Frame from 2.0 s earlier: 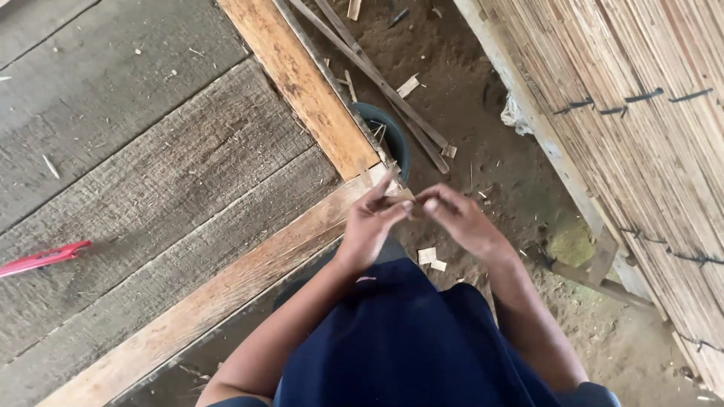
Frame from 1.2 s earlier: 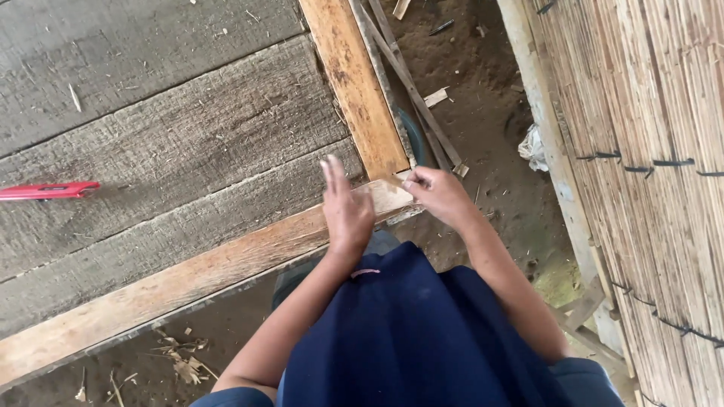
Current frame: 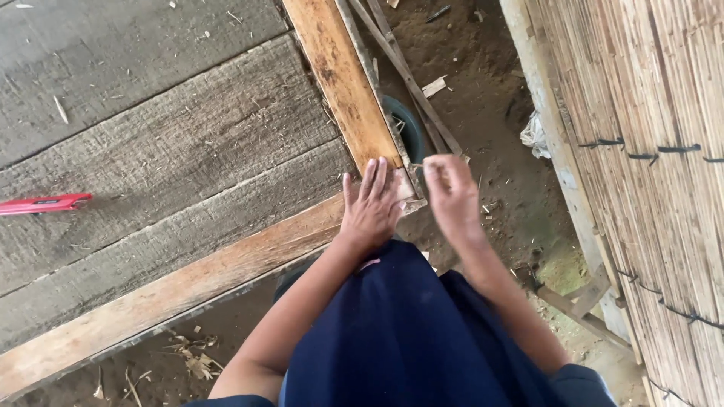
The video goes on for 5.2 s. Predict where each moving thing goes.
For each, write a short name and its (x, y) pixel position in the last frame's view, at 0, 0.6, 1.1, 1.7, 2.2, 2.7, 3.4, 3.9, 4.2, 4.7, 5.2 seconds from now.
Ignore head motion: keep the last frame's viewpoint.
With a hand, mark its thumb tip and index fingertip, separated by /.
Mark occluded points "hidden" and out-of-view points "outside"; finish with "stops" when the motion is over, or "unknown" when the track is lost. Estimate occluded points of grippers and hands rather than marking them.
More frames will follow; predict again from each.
perforated brown paper tape strip: (419, 166) (470, 195) (466, 206) (281, 225) outside outside outside outside outside outside outside
left hand: (400, 207)/(399, 174) (486, 204)/(483, 136) (476, 225)/(482, 175) (226, 185)/(224, 181) (90, 406)/(32, 398) outside outside outside outside outside outside
right hand: (427, 169)/(425, 167) (493, 197)/(477, 174) (505, 189)/(496, 167) (340, 269)/(328, 256) outside/(64, 406) outside outside outside outside outside outside

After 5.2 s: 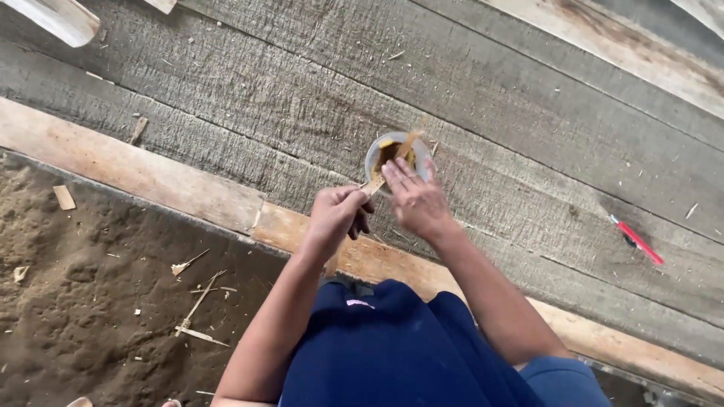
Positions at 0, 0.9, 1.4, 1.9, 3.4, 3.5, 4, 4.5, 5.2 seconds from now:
perforated brown paper tape strip: (373, 184) (470, 310) outside outside outside outside outside outside outside
left hand: (366, 196)/(373, 211) (418, 349)/(429, 325) outside outside outside outside outside outside outside
right hand: (390, 199)/(382, 170) (488, 294)/(469, 288) outside outside outside outside outside outside outside

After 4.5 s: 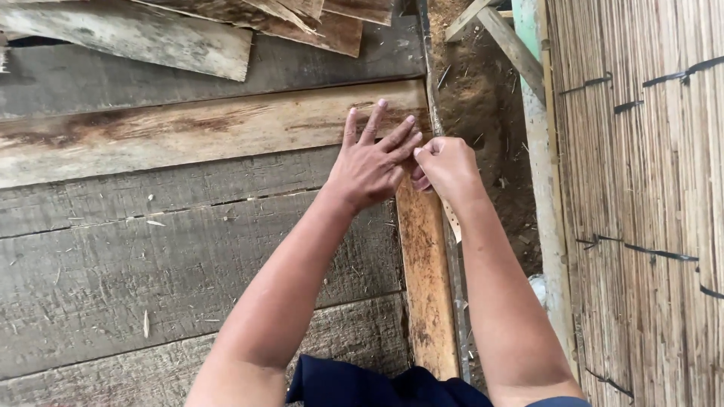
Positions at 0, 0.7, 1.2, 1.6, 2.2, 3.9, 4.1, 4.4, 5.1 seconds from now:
perforated brown paper tape strip: (449, 215) (453, 193) (468, 160) (433, 196) (401, 178) (391, 241) (399, 282) (409, 322) outside
left hand: (397, 166)/(423, 133) (403, 169)/(426, 141) (477, 198)/(467, 127) (427, 206)/(422, 189) (397, 169)/(392, 170) (351, 252)/(359, 219) (375, 337)/(379, 324) (385, 381)/(389, 380) outside
right hand: (422, 154)/(415, 165) (437, 159)/(432, 174) (467, 169)/(467, 168) (444, 148)/(449, 144) (416, 128)/(428, 122) unknown

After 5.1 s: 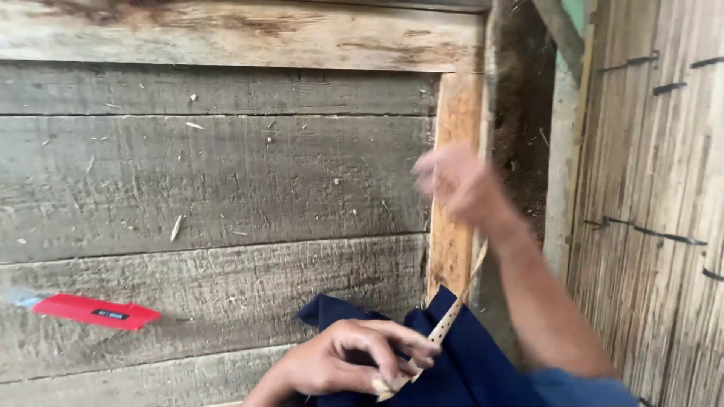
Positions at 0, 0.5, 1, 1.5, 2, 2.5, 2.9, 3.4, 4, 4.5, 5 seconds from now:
perforated brown paper tape strip: (446, 322) outside outside outside outside outside outside outside outside outside outside
left hand: (388, 391)/(394, 385) outside outside outside outside outside outside outside outside outside outside
right hand: (429, 177)/(423, 170) outside outside outside outside outside outside outside outside outside outside

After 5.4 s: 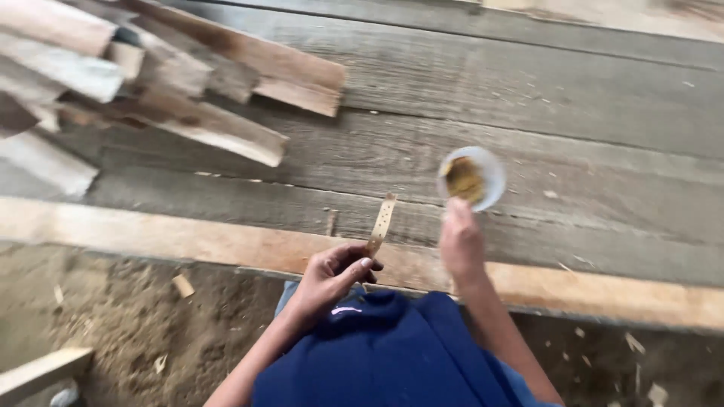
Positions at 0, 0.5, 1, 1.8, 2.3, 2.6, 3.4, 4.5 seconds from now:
perforated brown paper tape strip: (381, 226) (274, 201) (305, 188) (268, 236) (86, 311) (17, 311) outside outside
clear plastic cup with yellow-brown sponge: (471, 179) (302, 195) (302, 195) (302, 195) (302, 195) (302, 195) hidden hidden
left hand: (369, 260)/(374, 249) (280, 231)/(282, 214) (293, 223)/(300, 235) (232, 260)/(243, 275) (97, 339)/(109, 330) (36, 339)/(37, 317) outside outside
right hand: (449, 219)/(447, 204) (277, 206)/(271, 204) (312, 154)/(329, 130) (328, 224)/(295, 204) (74, 295)/(78, 325) outside outside outside

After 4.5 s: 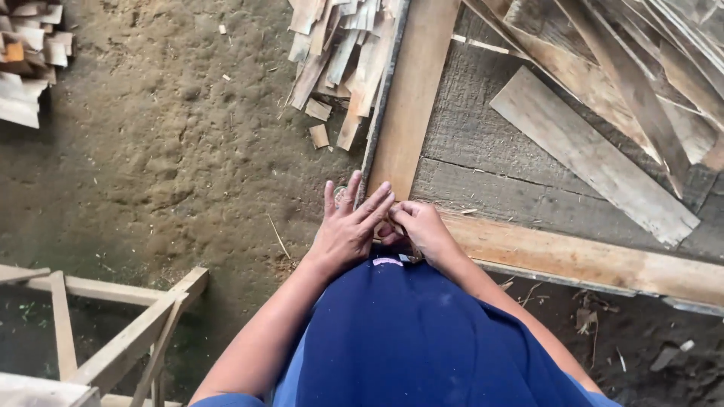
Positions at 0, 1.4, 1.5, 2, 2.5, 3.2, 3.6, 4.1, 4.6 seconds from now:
perforated brown paper tape strip: (393, 220) (400, 220) (396, 219) (405, 238) (374, 218) (372, 219) (361, 226) (362, 224) (353, 217)
left hand: (371, 223)/(395, 194) (378, 236)/(395, 212) (377, 240)/(395, 214) (405, 254)/(408, 224) (365, 235)/(362, 214) (365, 234)/(359, 224) (363, 234)/(356, 223) (364, 239)/(355, 226) (351, 233)/(346, 220)
right hand: (389, 210)/(385, 216) (400, 229)/(400, 238) (400, 227)/(398, 236) (410, 219)/(407, 222) (393, 196)/(401, 200) (409, 181)/(421, 182) (385, 149)/(383, 143) (386, 148)/(383, 136) (384, 145)/(382, 136)

